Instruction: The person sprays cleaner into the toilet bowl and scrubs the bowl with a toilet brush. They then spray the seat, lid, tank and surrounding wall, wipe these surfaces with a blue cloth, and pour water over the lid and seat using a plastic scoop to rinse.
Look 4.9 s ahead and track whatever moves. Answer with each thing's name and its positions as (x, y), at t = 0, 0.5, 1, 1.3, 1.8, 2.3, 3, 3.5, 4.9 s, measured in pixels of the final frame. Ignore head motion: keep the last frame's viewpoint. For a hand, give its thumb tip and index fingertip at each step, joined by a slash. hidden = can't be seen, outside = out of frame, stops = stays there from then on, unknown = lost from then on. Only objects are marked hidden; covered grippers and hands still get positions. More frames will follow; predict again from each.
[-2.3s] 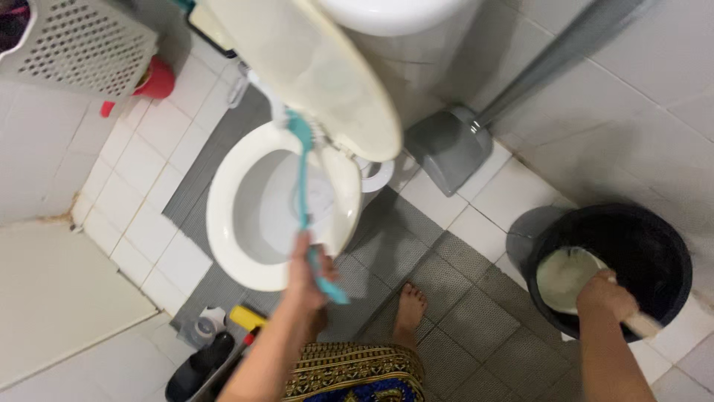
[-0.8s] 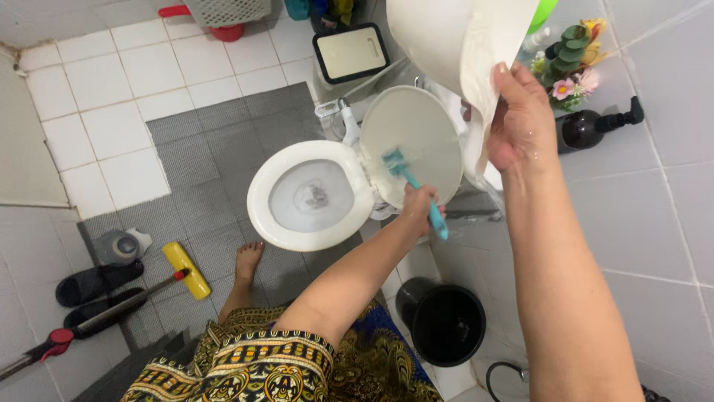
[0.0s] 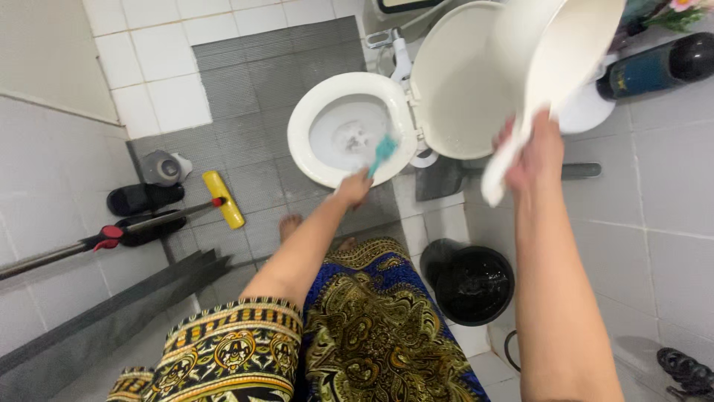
teal toilet brush: (374, 168) (342, 201) (323, 189) (363, 184) (353, 181) (342, 19) outside hidden hidden
cream plastic water scoop: (552, 56) (513, 244) (503, 297) (486, 310) (513, 315) (492, 260) (466, 235) (485, 237) (509, 303)
cream toilet seat: (350, 131) (350, 131) (350, 131) (350, 131) (350, 131) (350, 131) (350, 131) (350, 131) (458, 71)
left hand: (374, 179)/(371, 168) (324, 229)/(323, 218) (321, 219)/(313, 202) (356, 206)/(346, 194) (354, 209)/(350, 203) (333, 56)/(328, 62) outside unknown
right hand: (548, 106)/(529, 107) (493, 272)/(499, 272) (483, 306)/(480, 309) (481, 330)/(487, 327) (501, 333)/(500, 336) (478, 275)/(475, 276) (438, 247)/(440, 248) (455, 255)/(456, 258) (487, 318)/(485, 313)

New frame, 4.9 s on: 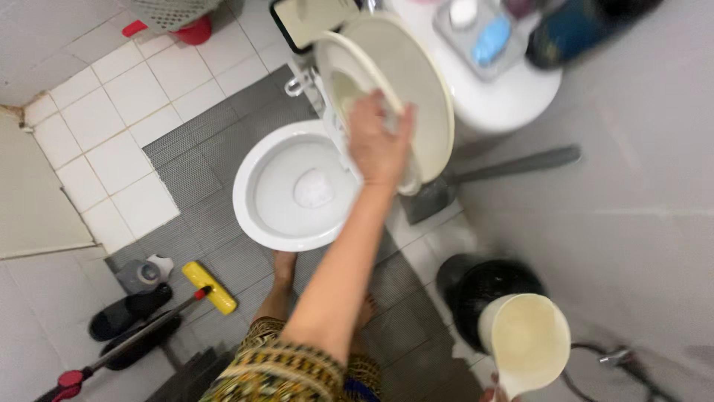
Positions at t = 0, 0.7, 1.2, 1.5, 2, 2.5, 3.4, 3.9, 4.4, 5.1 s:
cream plastic water scoop: (527, 341) (498, 207) (472, 281) (341, 266) (423, 255) (489, 345) (438, 311) (356, 188) (350, 200) (378, 251)
cream toilet seat: (363, 106) (380, 109) stops
left hand: (410, 109)/(380, 92) (454, 87)/(454, 96) (409, 193)/(411, 201) (345, 211)/(345, 218) (339, 196)/(336, 203) (313, 175)/(303, 163) unknown
right hand: (506, 367)/(504, 359) (529, 319)/(518, 273) (467, 396)/(484, 343) (348, 371)/(367, 311) (403, 321)/(412, 308) (473, 365)/(470, 370) (388, 336)/(393, 340) (350, 233)/(369, 235) (347, 240)/(366, 239) (370, 285)/(392, 289)

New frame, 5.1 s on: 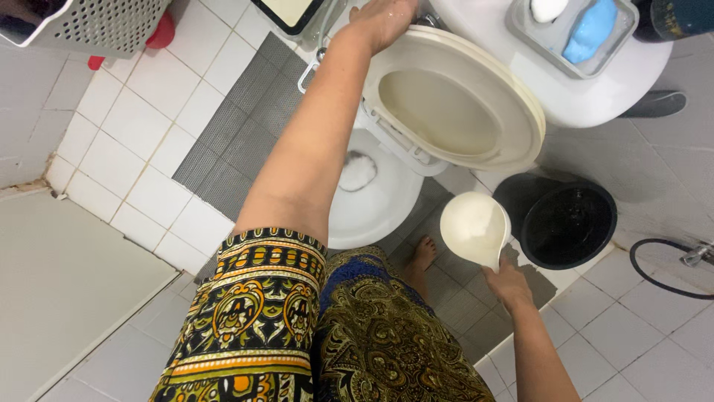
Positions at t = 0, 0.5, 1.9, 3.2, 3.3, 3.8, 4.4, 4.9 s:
teal toilet brush: hidden hidden hidden hidden hidden outside outside (121, 6)
cream plastic water scoop: (475, 229) (485, 232) (585, 240) (533, 190) stops
cream toilet seat: (452, 100) (452, 100) (452, 100) (423, 62) (421, 53) (394, 65) (428, 86) (428, 86)
cream toilet lid: (444, 108) (444, 108) (444, 108) (420, 66) (418, 58) (393, 67) (424, 89) (424, 89)
left hand: outside/(409, 17) outside/(407, 6) (337, 338)/(332, 315) (222, 213)/(228, 187) (223, 214)/(231, 187) (262, 118)/(267, 101) outside (188, 156)/(199, 152)
right hand: (484, 266)/(500, 259) (487, 272)/(507, 266) (648, 258)/(630, 258) (489, 48)/(499, 25) (491, 46)/(502, 22) (431, 16)/outside (435, 111)/(429, 105) (350, 204)/(333, 194)

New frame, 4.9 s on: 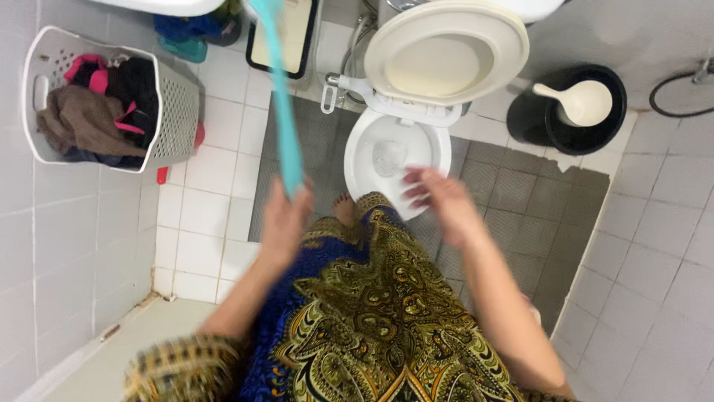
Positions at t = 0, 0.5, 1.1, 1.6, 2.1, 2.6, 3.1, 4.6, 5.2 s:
teal toilet brush: (282, 100) (436, 206) (469, 189) (406, 164) outside outside outside stops
cream toilet seat: (444, 58) (444, 58) (444, 58) (444, 58) (444, 58) (444, 58) (425, 47) hidden hidden
cream toilet lid: (442, 61) (442, 61) (442, 61) (442, 61) (442, 61) (442, 61) (429, 42) (385, 149) (385, 149)
pink spray bottle with green trigger: hidden hidden outside outside (29, 51) (74, 5) (294, 13) (406, 80) (412, 142)
left hand: (307, 188)/(309, 184) (419, 231)/(407, 234) outside outside (72, 58)/(2, 6) (126, 23)/outside (322, 38)/outside (381, 110)/(401, 68) outside
right hand: (425, 173)/(407, 174) (419, 218)/(411, 219) (451, 218)/(441, 221) (392, 229)/(395, 230) (215, 40)/(218, 38) outside outside (388, 73)/(414, 69) (411, 154)/(430, 147)

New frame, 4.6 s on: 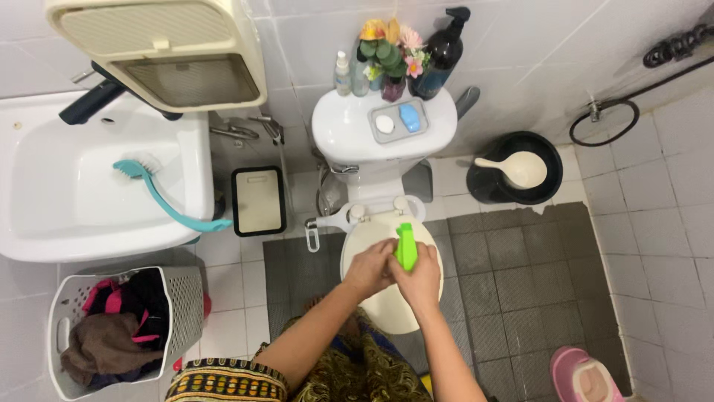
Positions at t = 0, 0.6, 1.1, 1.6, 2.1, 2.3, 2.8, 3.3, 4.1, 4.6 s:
pink spray bottle with green trigger: (405, 250) (424, 266) (432, 261) (422, 255) (412, 250) stops
small clear bottle with white cap: (343, 74) (343, 74) (350, 87) (357, 101) (318, 151) (222, 177) (156, 194) (164, 194) stops
clear bottle with black nozzle: (360, 71) (360, 71) (360, 71) (360, 71) (377, 81) (389, 80) (339, 112) (229, 176) (135, 206) (140, 207)
grey soap dish with soaps: (398, 121) (398, 121) (398, 121) (398, 121) (398, 121) (398, 121) (398, 121) (398, 121) (398, 121) (423, 143)
left hand: (395, 273)/(397, 239) (355, 115)/(336, 86) (386, 103)/(368, 76) (360, 101)/(354, 88) (320, 159)/(312, 143) (230, 179)/(214, 171) (170, 204)/(151, 199) (206, 194)/(196, 176) (165, 210)/(138, 207) (160, 215)/(134, 213)
right hand: (392, 256)/(408, 244) (428, 277)/(440, 264) (437, 264)/(463, 253) (384, 137)/(388, 120) (363, 87)/(402, 88) (374, 86)/(402, 83) (333, 125)/(350, 108) (233, 202)/(242, 175) (385, 142)/(393, 133) (446, 141)/(448, 140)

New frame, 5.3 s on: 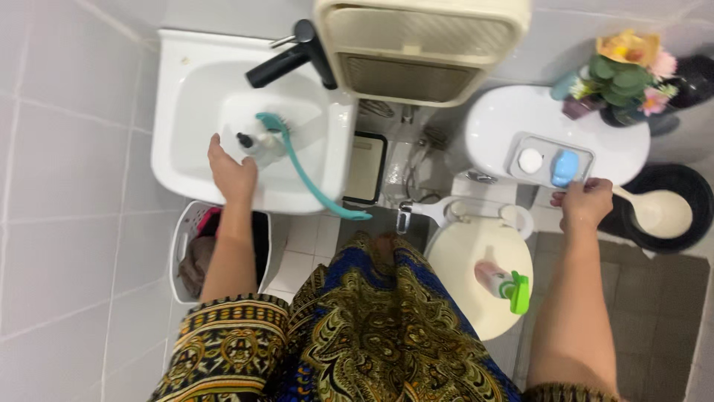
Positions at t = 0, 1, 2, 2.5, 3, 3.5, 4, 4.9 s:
grey soap dish with soaps: (549, 164) (281, 150) (277, 137) (265, 155) (272, 143) (279, 130) stops
vase of artificial flowers: (625, 76) (625, 76) (600, 92) (348, 162) (266, 135) (287, 135) (269, 137) (285, 102)
small teal bottle with white cap: (566, 86) (566, 86) (566, 86) (566, 86) (566, 86) (566, 86) (637, 76) (529, 167)
left hand: (245, 158)/(214, 136) (291, 177)/(262, 134) (261, 149)/(265, 119) (260, 145)/(261, 140) (292, 164)/(289, 149) (322, 146)/(306, 118) (303, 160)/(275, 142) (493, 172)/(485, 147)
right hand: (576, 179)/(585, 179) (517, 128)/(518, 127) (592, 101)/(606, 94) (344, 156)/(362, 131) (296, 131)/(293, 131) (373, 176)/(367, 154) (596, 76)/(626, 74) (582, 129)/(603, 119)

